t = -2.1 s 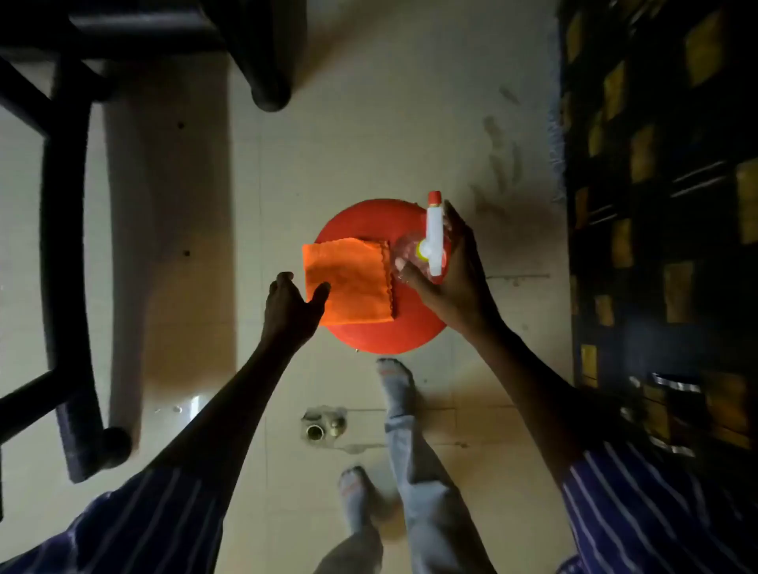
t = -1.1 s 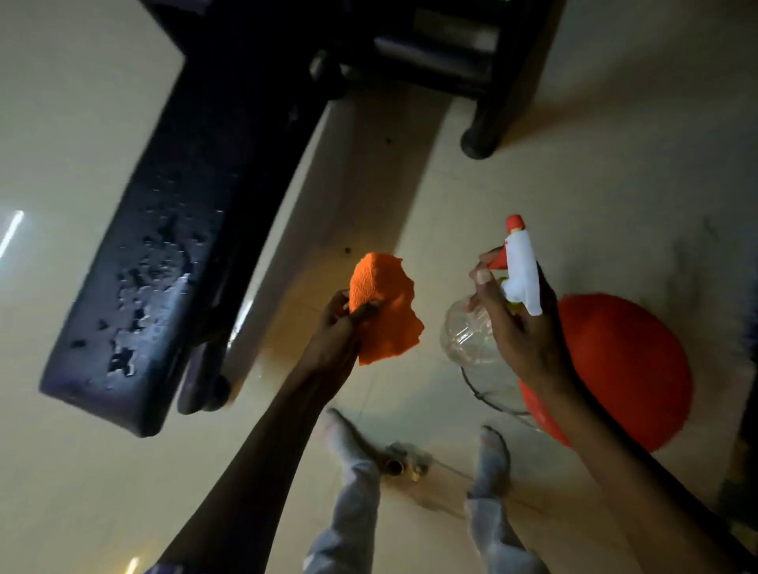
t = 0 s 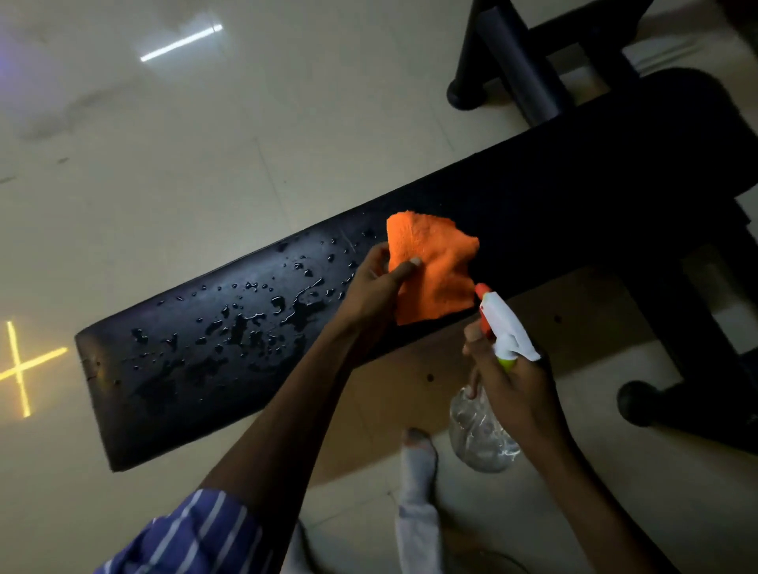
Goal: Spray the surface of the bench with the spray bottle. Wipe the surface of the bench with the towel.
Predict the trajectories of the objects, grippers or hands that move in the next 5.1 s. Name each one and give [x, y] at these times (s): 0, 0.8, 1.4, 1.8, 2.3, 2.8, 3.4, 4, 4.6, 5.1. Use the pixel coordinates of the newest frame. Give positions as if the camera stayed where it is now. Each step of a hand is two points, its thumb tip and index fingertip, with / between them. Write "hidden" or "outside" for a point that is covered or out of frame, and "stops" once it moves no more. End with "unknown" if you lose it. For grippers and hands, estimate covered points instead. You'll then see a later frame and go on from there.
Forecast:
orange towel: [431, 266] [420, 260] [420, 260] [420, 260] [420, 260] [420, 260] [420, 260] [420, 260] [421, 260] [361, 269]
clear spray bottle with white and red trigger: [494, 386] [429, 364] [359, 420] [293, 434] [223, 467] [220, 476] [322, 473] [435, 446] [504, 365] [478, 221]
left hand: [416, 264]/[406, 251] [305, 365]/[257, 317] [244, 402]/[191, 353] [201, 425]/[148, 379] [171, 447]/[118, 405] [169, 453]/[119, 410] [224, 428]/[177, 375] [321, 380]/[282, 323] [407, 262]/[380, 275] [358, 269]/[358, 262]
right hand: [473, 329]/[470, 353] [364, 294]/[374, 319] [264, 359]/[295, 355] [180, 392]/[225, 397] [106, 434]/[151, 461] [83, 454]/[143, 442] [227, 426]/[252, 425] [367, 383]/[380, 371] [473, 314]/[479, 326] [459, 184]/[471, 182]

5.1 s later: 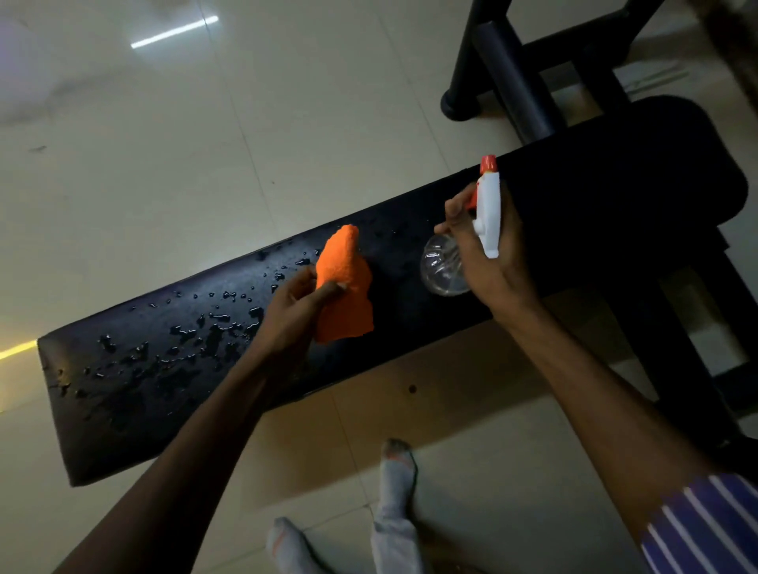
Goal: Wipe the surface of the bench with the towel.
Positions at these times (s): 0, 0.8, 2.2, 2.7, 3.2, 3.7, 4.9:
orange towel: [343, 285] [326, 329] [323, 277] [298, 278] [266, 298] [219, 307] [157, 314]
left hand: [341, 286]/[341, 279] [290, 327]/[298, 302] [242, 330]/[217, 295] [233, 337]/[208, 299] [180, 363]/[155, 325] [143, 377]/[119, 340] [115, 418]/[84, 384]
right hand: [447, 206]/[458, 206] [384, 315]/[337, 343] [292, 290]/[304, 247] [268, 290]/[271, 253] [240, 312]/[236, 274] [197, 321]/[189, 286] [130, 319]/[122, 285]

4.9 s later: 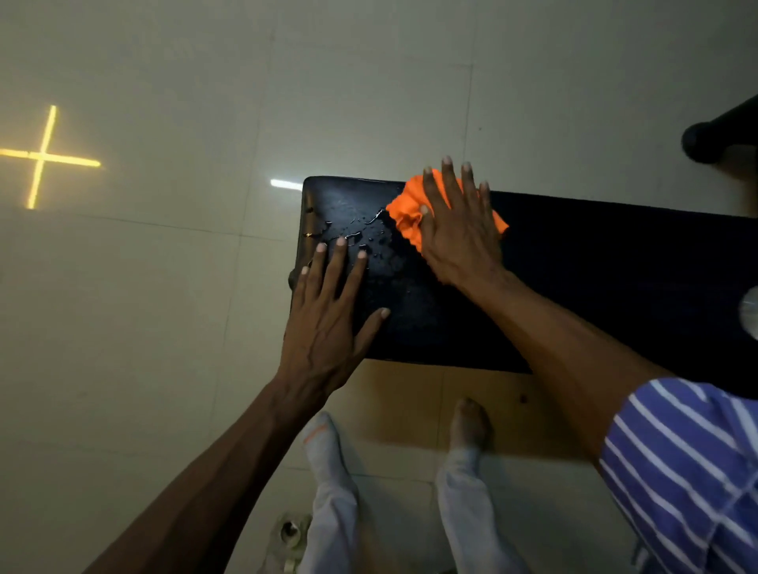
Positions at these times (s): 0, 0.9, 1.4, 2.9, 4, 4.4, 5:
orange towel: [444, 215] [380, 215] [380, 234] [331, 269] [395, 307] [397, 288] [464, 317]
left hand: [381, 304]/[355, 251] [355, 322]/[329, 276] [407, 225]/[390, 182] [332, 250]/[293, 230] [422, 302]/[399, 263] [425, 273]/[399, 235] [490, 321]/[474, 275]
right hand: [429, 208]/[433, 166] [358, 211]/[359, 168] [447, 218]/[441, 186] [438, 232]/[437, 187] [534, 264]/[546, 223] [545, 276]/[557, 233] [546, 279]/[558, 236]

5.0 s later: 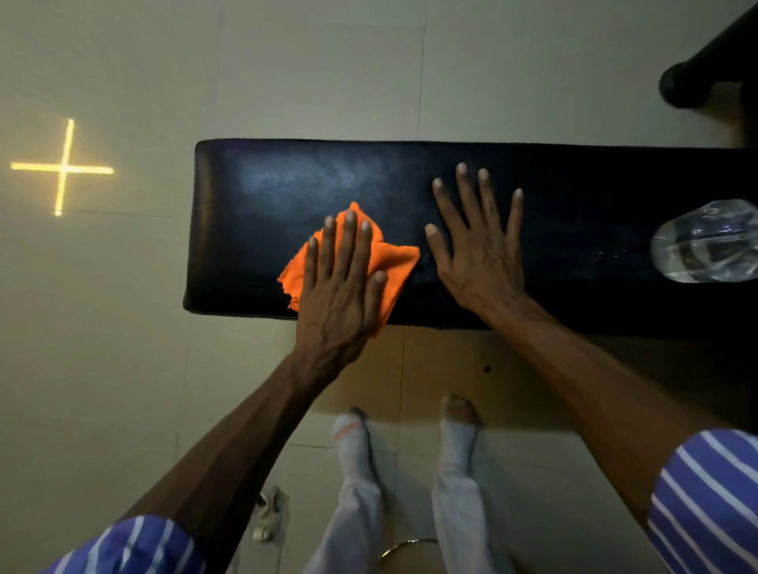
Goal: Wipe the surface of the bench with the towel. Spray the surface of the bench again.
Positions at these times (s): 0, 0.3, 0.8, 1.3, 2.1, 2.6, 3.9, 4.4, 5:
orange towel: [348, 269] [351, 269] [353, 258] [392, 253] [438, 258] [508, 287] [574, 255] [561, 224] [571, 248]
left hand: [375, 271]/[357, 225] [293, 244]/[273, 201] [279, 242]/[271, 195] [285, 242]/[277, 194] [322, 239]/[320, 192] [427, 244]/[432, 194] [477, 230]/[480, 181] [469, 220]/[473, 171] [560, 229]/[552, 187]
right hand: [434, 226]/[446, 180] [418, 205]/[439, 170] [316, 257]/[335, 208] [367, 253]/[378, 205] [412, 263]/[425, 221] [488, 290]/[511, 250] [569, 244]/[590, 198] [555, 223]/[565, 180] [607, 273]/[596, 256]

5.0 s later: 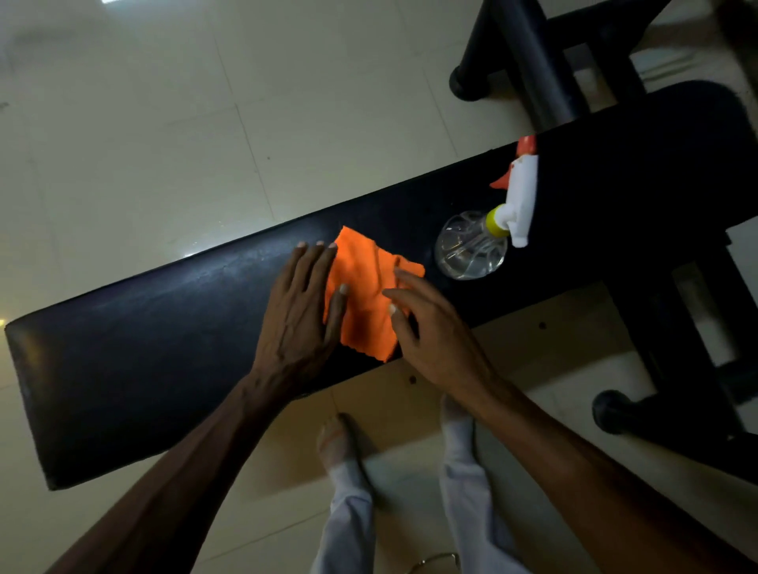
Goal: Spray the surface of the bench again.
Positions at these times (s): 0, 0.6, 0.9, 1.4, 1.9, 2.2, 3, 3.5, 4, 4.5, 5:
clear spray bottle with white and red trigger: [489, 228] [469, 230] [514, 243] [590, 290] [675, 280] [724, 277] outside outside [695, 379] [616, 327] [394, 216]
left hand: [342, 289]/[329, 252] [411, 286]/[399, 269] [426, 282]/[407, 256] [488, 286]/[451, 233] [569, 256]/[544, 193] [610, 246]/[594, 181] [648, 251]/[653, 187] [595, 271]/[588, 208] [541, 275]/[525, 218] [470, 267]/[446, 220] [290, 306]/[253, 273]
right hand: [396, 306]/[388, 292] [462, 200]/[508, 152] [510, 152]/[509, 135] [560, 200]/[541, 193] [678, 181]/[661, 164] [750, 167]/[726, 164] outside outside [673, 279]/[654, 262] [585, 249]/[573, 239] [338, 180]/[377, 176]

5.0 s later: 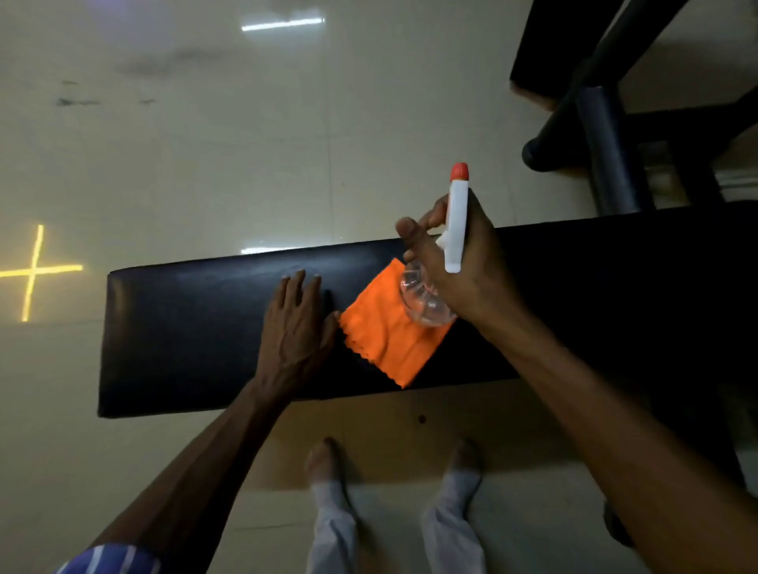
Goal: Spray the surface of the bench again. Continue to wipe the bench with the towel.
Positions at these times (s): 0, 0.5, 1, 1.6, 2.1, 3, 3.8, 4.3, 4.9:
orange towel: [397, 323] [397, 323] [394, 321] [431, 310] [494, 299] [498, 254] [542, 253] [604, 235] [607, 245]
clear spray bottle with white and red trigger: [439, 260] [298, 267] stops
left hand: [332, 315]/[309, 279] [304, 339]/[279, 297] [296, 347]/[284, 324] [358, 352]/[347, 330] [418, 324]/[404, 302] [429, 291]/[417, 254] [462, 288]/[453, 250] [488, 285]/[478, 247] [520, 281]/[508, 242]
right hand: [401, 222]/[434, 226] [252, 260]/[287, 237] [377, 299]/[394, 259] [450, 305]/[450, 297] [478, 330]/[475, 315] [464, 247]/[472, 220] [515, 246]/[520, 217] [577, 225]/[587, 199] [580, 238]/[585, 208]

